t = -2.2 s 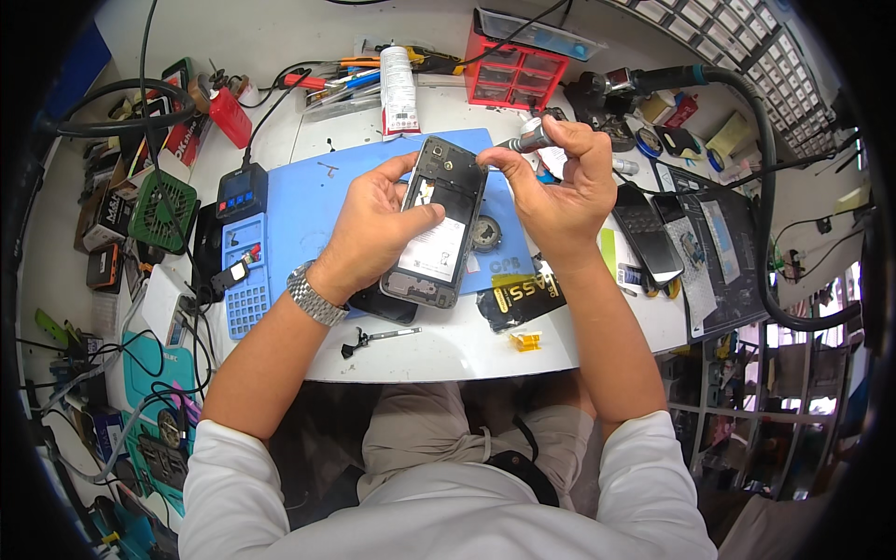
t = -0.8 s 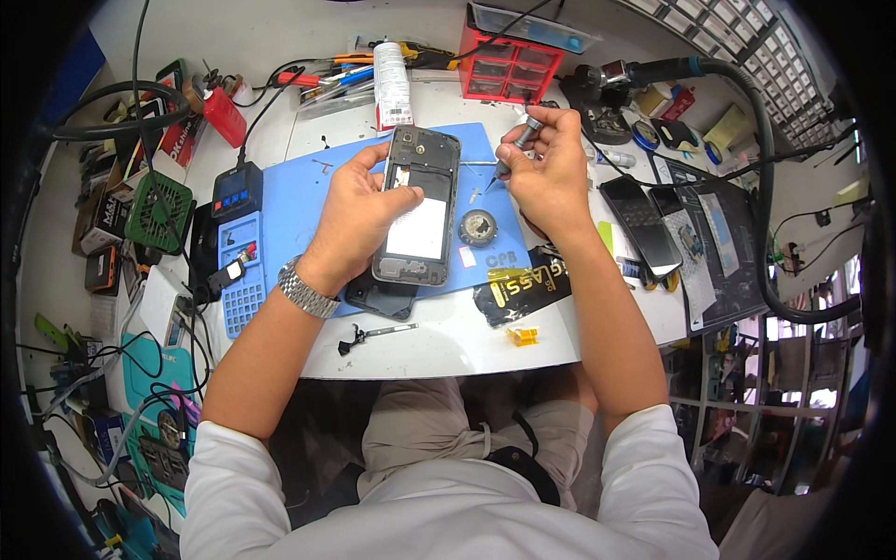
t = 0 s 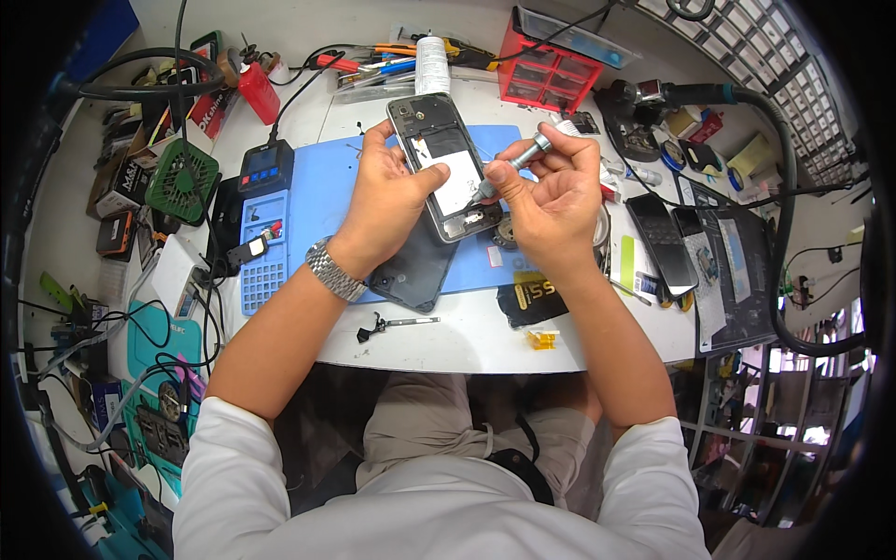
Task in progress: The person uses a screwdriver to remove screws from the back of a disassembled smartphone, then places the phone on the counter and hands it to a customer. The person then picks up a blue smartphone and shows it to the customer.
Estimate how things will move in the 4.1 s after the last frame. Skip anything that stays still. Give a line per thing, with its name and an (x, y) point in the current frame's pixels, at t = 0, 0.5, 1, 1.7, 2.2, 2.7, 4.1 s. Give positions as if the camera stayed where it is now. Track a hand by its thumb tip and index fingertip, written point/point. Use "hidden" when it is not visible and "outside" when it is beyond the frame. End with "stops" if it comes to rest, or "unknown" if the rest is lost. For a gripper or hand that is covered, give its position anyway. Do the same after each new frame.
smartphone with back cover removed: (444, 167) (436, 159) (435, 160) (416, 152) stops
gray precision screwdriver: (504, 171) (498, 178) (495, 179) (495, 182) (489, 182) (484, 173) (482, 199)
left hand: (448, 165)/(413, 123) (443, 160)/(405, 120) (441, 160)/(399, 122) (425, 149)/(373, 122) (429, 153)/(377, 123) (426, 152)/(376, 123) (418, 149)/(369, 124)
right hand: (489, 169)/(537, 132) (479, 180)/(526, 138) (477, 184)/(524, 138) (482, 192)/(512, 157) (481, 197)/(502, 159) (473, 200)/(502, 166) (462, 210)/(496, 172)

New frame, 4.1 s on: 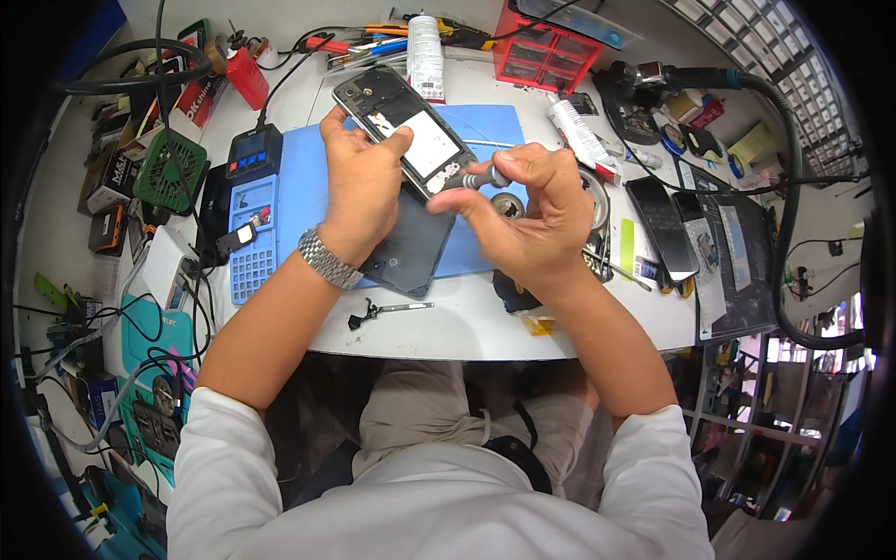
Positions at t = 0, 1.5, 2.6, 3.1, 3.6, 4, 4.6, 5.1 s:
smartphone with back cover removed: (405, 132) (403, 131) (422, 139) (446, 171) (471, 209) (470, 210) (468, 211) (466, 197)
gray precision screwdriver: (476, 179) (506, 204) (532, 137) (564, 116) (560, 119) (553, 120) (554, 120) (547, 126)
left hand: (409, 129)/(359, 106) (400, 128)/(360, 98) (430, 150)/(396, 99) (454, 148)/(433, 112) (487, 198)/(483, 148) (486, 202)/(484, 148) (485, 202)/(483, 149) (481, 172)/(483, 150)
right hand: (455, 191)/(490, 150) (505, 224)/(503, 207) (521, 139)/(543, 100) (546, 117)/(605, 91) (535, 118)/(598, 93) stops

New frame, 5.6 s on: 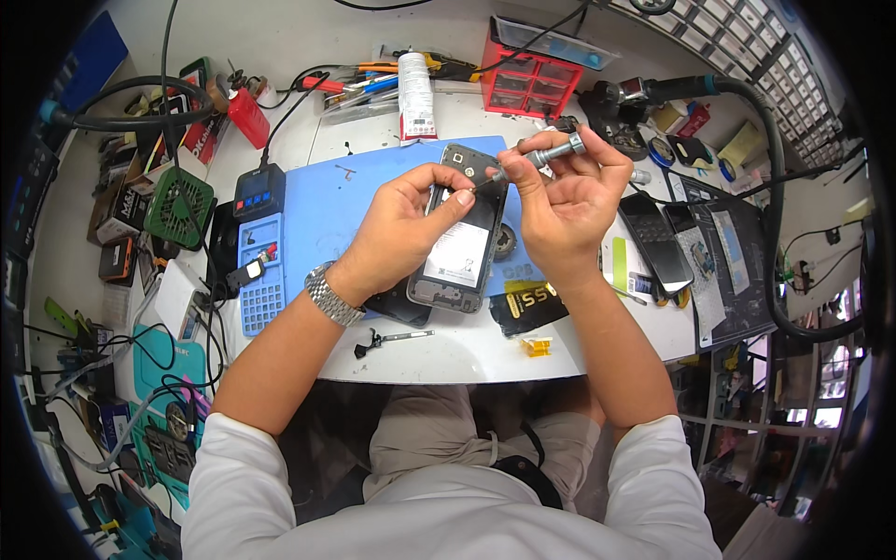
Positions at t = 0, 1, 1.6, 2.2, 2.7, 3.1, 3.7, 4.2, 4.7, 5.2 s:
smartphone with back cover removed: (456, 228) (455, 227) (455, 227) (459, 236) (461, 243) (462, 246) (462, 249) (461, 250) (409, 184) (422, 197)
gray precision screwdriver: (532, 160) hidden (528, 168) (536, 157) (529, 162) (518, 150) (517, 149) (529, 156) (538, 147) (531, 152)
left hand: (469, 201)/(469, 189) (470, 203)/(471, 194) (470, 204)/(471, 194) (471, 224)/(459, 166) (476, 231)/(473, 177) (476, 234)/(474, 184) (476, 233)/(474, 183) (476, 233)/(474, 183) (404, 160)/(392, 136) (421, 176)/(402, 145)

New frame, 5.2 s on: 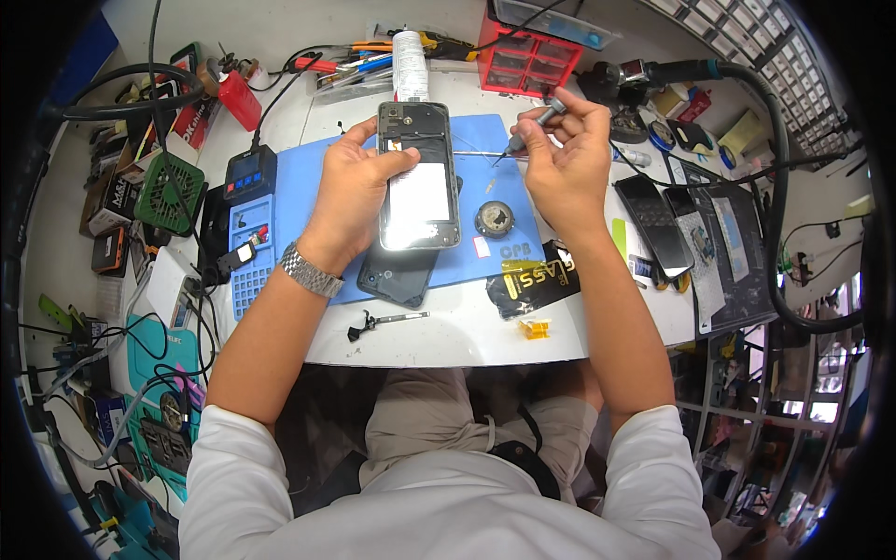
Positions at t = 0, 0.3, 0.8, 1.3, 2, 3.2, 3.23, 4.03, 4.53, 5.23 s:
smartphone with back cover removed: (417, 175) (449, 216) (451, 222) (450, 223) (452, 228) (445, 233) (446, 233) (432, 192) (422, 178) (406, 163)
gray precision screwdriver: (529, 130) (542, 120) (533, 126) (534, 124) (523, 132) (526, 132) (527, 129) (533, 205) (525, 195) (510, 188)
left hand: (415, 153)/(396, 123) (460, 199)/(455, 153) (466, 207)/(462, 159) (466, 207)/(463, 157) (468, 210)/(465, 165) (465, 216)/(461, 169) (464, 215)/(458, 168) (437, 169)/(422, 131) (426, 157)/(408, 122) (403, 142)/(375, 116)
right hand: (521, 123)/(553, 97) (550, 103)/(580, 91) (539, 107)/(570, 94) (530, 119)/(574, 94) (511, 129)/(544, 101) (513, 144)/(551, 107) (511, 142)/(549, 105) (535, 238)/(543, 225) (524, 215)/(535, 211) (498, 223)/(489, 191)

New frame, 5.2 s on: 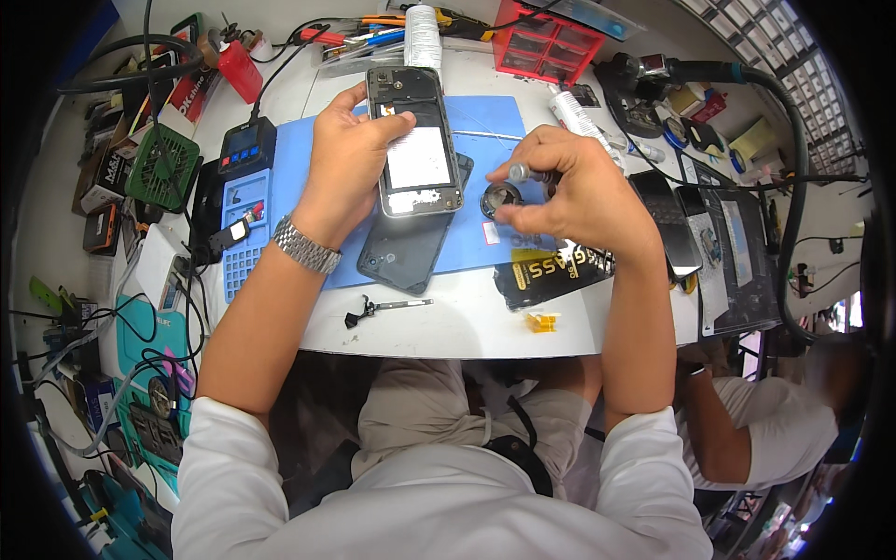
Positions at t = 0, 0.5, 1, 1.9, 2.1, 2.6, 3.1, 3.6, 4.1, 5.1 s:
smartphone with back cover removed: (414, 141) (418, 141) (422, 149) (433, 166) (437, 170) (465, 191) (460, 187) (471, 197) (475, 208) (475, 214)
gray precision screwdriver: (525, 174) (496, 214) (510, 151) (535, 120) (546, 114) (547, 114) (550, 114) (563, 117) (538, 125) (519, 117)
left hand: (413, 118)/(383, 91) (416, 119)/(387, 92) (421, 125)/(395, 97) (439, 145)/(425, 110) (445, 150)/(432, 113) (486, 163)/(488, 135) (482, 159)/(482, 151) (489, 202)/(489, 196) (491, 218)/(496, 211) (490, 225)/(492, 216)
right hand: (511, 209)/(502, 174) (517, 215)/(494, 205) (516, 157)/(512, 149) (520, 125)/(551, 89) (530, 115)/(570, 82) (546, 100)/(592, 83) (527, 118)/(596, 83) (527, 126)/(604, 94) (503, 138)/(576, 100) (491, 146)/(556, 74)

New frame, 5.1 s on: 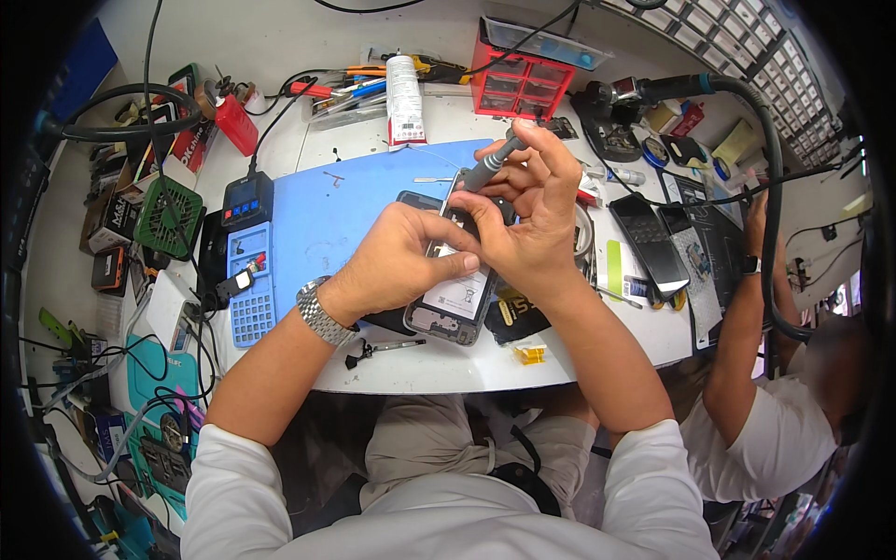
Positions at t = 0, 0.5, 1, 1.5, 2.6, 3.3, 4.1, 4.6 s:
smartphone with back cover removed: (459, 258) (459, 259) (461, 261) (435, 270) (463, 266) (448, 222) (449, 234) (459, 260)
gray precision screwdriver: (490, 165) (514, 157) (517, 169) (479, 181) (503, 162) (542, 179) (540, 170) (532, 155)
left hand: (474, 267)/(475, 259) (475, 265)/(478, 260) (475, 270)/(477, 263) (448, 262)/(449, 254) (481, 283)/(484, 273) (461, 237)/(459, 220) (470, 241)/(445, 145) (481, 276)/(474, 181)
right hand: (468, 194)/(520, 122) (487, 181)/(552, 119) (493, 178)/(534, 143) (464, 182)/(506, 133) (493, 177)/(535, 150) (507, 189)/(593, 141) (501, 182)/(587, 144) (497, 170)/(570, 133)

